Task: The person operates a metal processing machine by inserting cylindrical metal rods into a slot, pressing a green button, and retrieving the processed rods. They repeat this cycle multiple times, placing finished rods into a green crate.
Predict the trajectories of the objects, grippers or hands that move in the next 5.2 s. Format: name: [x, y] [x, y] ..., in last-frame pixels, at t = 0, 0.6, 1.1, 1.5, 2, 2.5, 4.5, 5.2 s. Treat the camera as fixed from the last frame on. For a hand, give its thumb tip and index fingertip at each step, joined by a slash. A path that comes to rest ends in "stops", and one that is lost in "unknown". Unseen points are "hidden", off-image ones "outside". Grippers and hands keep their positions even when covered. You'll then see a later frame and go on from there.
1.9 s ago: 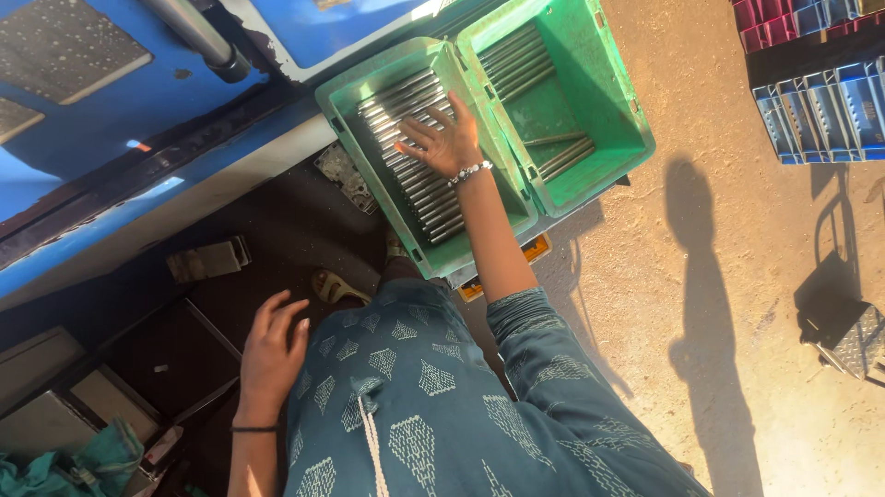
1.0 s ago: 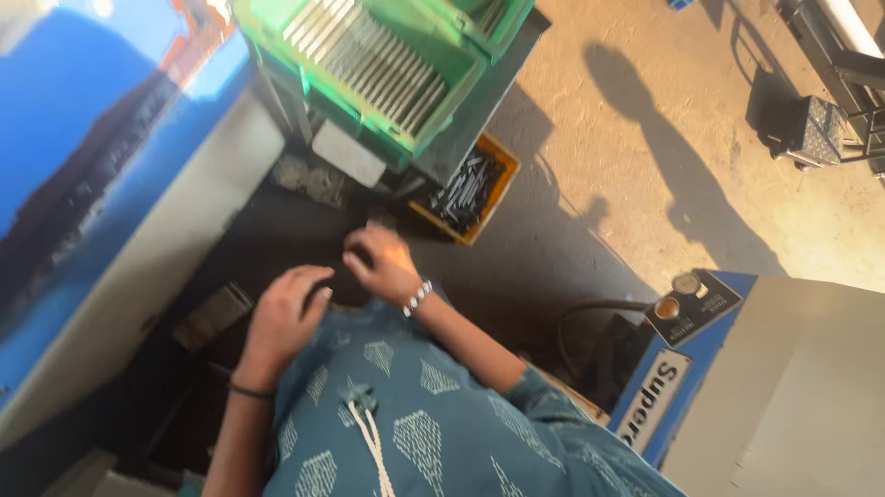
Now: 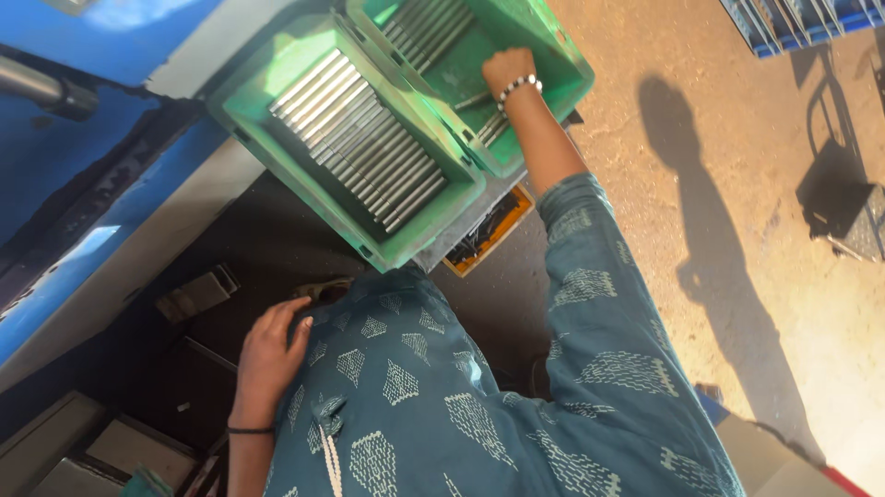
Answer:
cylindrical metal rod: [478, 99] [475, 78] [423, 146] [339, 56] [307, 96] [247, 134] [201, 169] [265, 143]
blue sliding machine door with windows: [55, 159] [55, 159] [55, 159] outside outside outside outside outside
left hand: [309, 319]/[305, 296] [252, 278]/[244, 257] [106, 107]/outside outside outside outside [198, 162]/[223, 142] [125, 101]/[37, 64]
right hand: [491, 66]/[492, 71] [487, 77]/[491, 66] [415, 179]/[408, 165] [329, 93]/[338, 99] [309, 119]/[323, 105] [275, 154]/[282, 143] unknown

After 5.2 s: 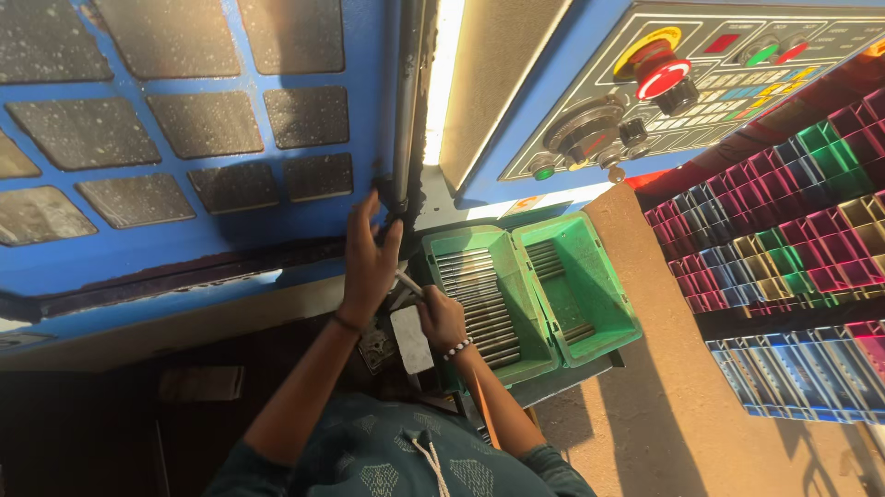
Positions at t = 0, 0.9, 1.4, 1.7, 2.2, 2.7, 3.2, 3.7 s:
cylindrical metal rod: [413, 287] [409, 296] [407, 289] [404, 294] [390, 305] [386, 317] [385, 322] [377, 321]
blue sliding machine door with windows: [187, 124] [240, 204] [239, 181] [257, 181] [264, 163] [261, 158] [295, 185] [307, 197]
left hand: [400, 229]/[376, 198] [413, 181]/[406, 175] [409, 167]/[396, 164] [405, 167]/[392, 166] [410, 167]/[398, 161] [415, 178]/[406, 166] [413, 180]/[405, 167] [403, 187]/[399, 170]
right hand: [418, 301]/[424, 297] [410, 308]/[422, 307] [409, 299]/[417, 302] [404, 304]/[412, 309] [397, 313]/[409, 309] [391, 324]/[403, 314] [388, 330]/[400, 316] [384, 330]/[395, 316]

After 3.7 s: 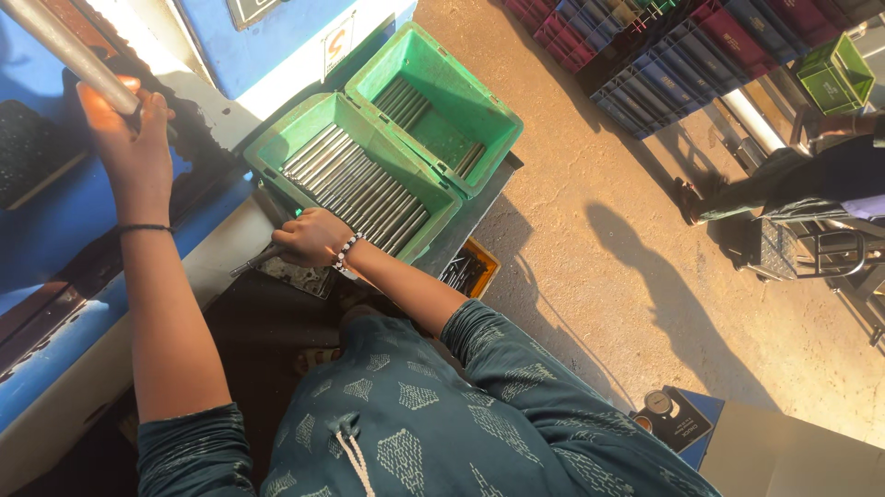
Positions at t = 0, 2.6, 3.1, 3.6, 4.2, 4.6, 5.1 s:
cylindrical metal rod: [263, 257] [251, 265] [252, 263] [254, 261] [242, 273] [223, 304] [240, 280]
blue sliding machine door with windows: [48, 173] hidden hidden hidden [66, 198] outside outside
right hand: [276, 260]/[278, 240] [261, 259]/[262, 245] [262, 256]/[264, 243] [269, 255]/[268, 241] [262, 269]/[260, 251] [248, 294]/[242, 273] [261, 280]/[260, 261]

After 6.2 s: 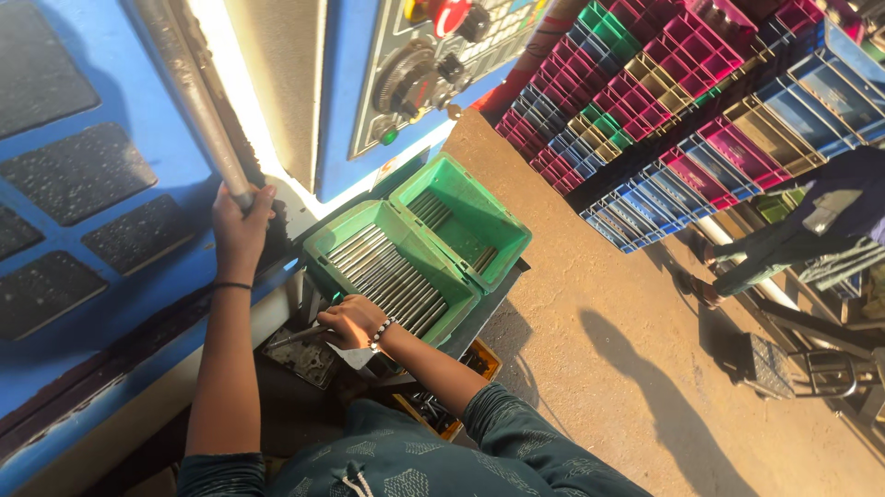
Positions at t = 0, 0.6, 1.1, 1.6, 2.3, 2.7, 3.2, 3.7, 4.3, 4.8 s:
blue sliding machine door with windows: [90, 186] [93, 175] [120, 209] [135, 224] [132, 222] [133, 224] [132, 222] [127, 213] [64, 244] outside
left hand: [275, 184]/[259, 190] [268, 184]/[254, 188] [263, 189]/[250, 191] [260, 192]/[246, 194] [258, 193]/[245, 196] [259, 192]/[245, 193] [260, 192]/[245, 193] [268, 178]/[250, 181] [269, 170]/[252, 168] [226, 187]/[208, 185]

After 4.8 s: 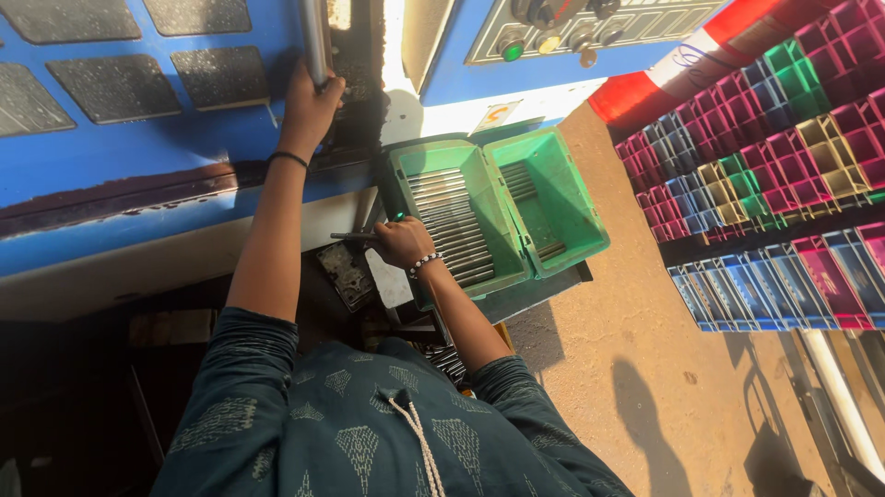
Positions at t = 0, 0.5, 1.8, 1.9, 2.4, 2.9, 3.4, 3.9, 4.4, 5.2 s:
blue sliding machine door with windows: [145, 83] [101, 84] outside outside outside outside outside outside outside outside
left hand: [353, 62]/[339, 53] [287, 64]/[271, 63] [284, 70]/[254, 61] [287, 74]/[259, 64] [295, 86]/[263, 55] [294, 91]/[276, 58] [298, 103]/[289, 90] [283, 95]/[272, 91] [277, 91]/[257, 84] [284, 94]/[269, 91]
right hand: [362, 242]/[382, 237] [364, 252]/[377, 243] [363, 242]/[376, 234] [365, 242]/[377, 234] [366, 238]/[379, 230] [384, 247]/[395, 243] [379, 245]/[389, 243] [370, 243]/[387, 242] stops

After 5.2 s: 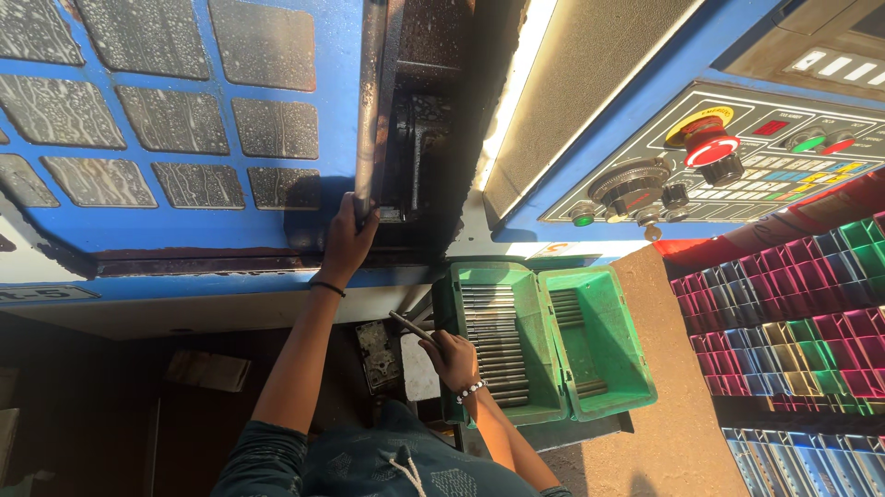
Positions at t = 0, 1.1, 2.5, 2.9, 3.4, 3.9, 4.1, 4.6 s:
cylindrical metal rod: [415, 329] [415, 329] [341, 386] [356, 364] [416, 300] [435, 287] stops
blue sliding machine door with windows: [173, 117] [175, 111] [64, 142] [32, 154] [109, 158] [165, 111] [203, 102] [256, 98]
left hand: [378, 208]/[367, 204] [384, 209]/[374, 204] [214, 203]/[205, 205] [152, 199]/[134, 195] [190, 189]/[177, 174] [366, 198]/[351, 195] [420, 204]/[407, 193] [459, 215]/[449, 200]
right hand: [421, 342]/[433, 343] [420, 342]/[437, 346] [350, 377]/[353, 378] [380, 348]/[377, 345] [444, 280]/[434, 285] [441, 261]/[440, 264] stops

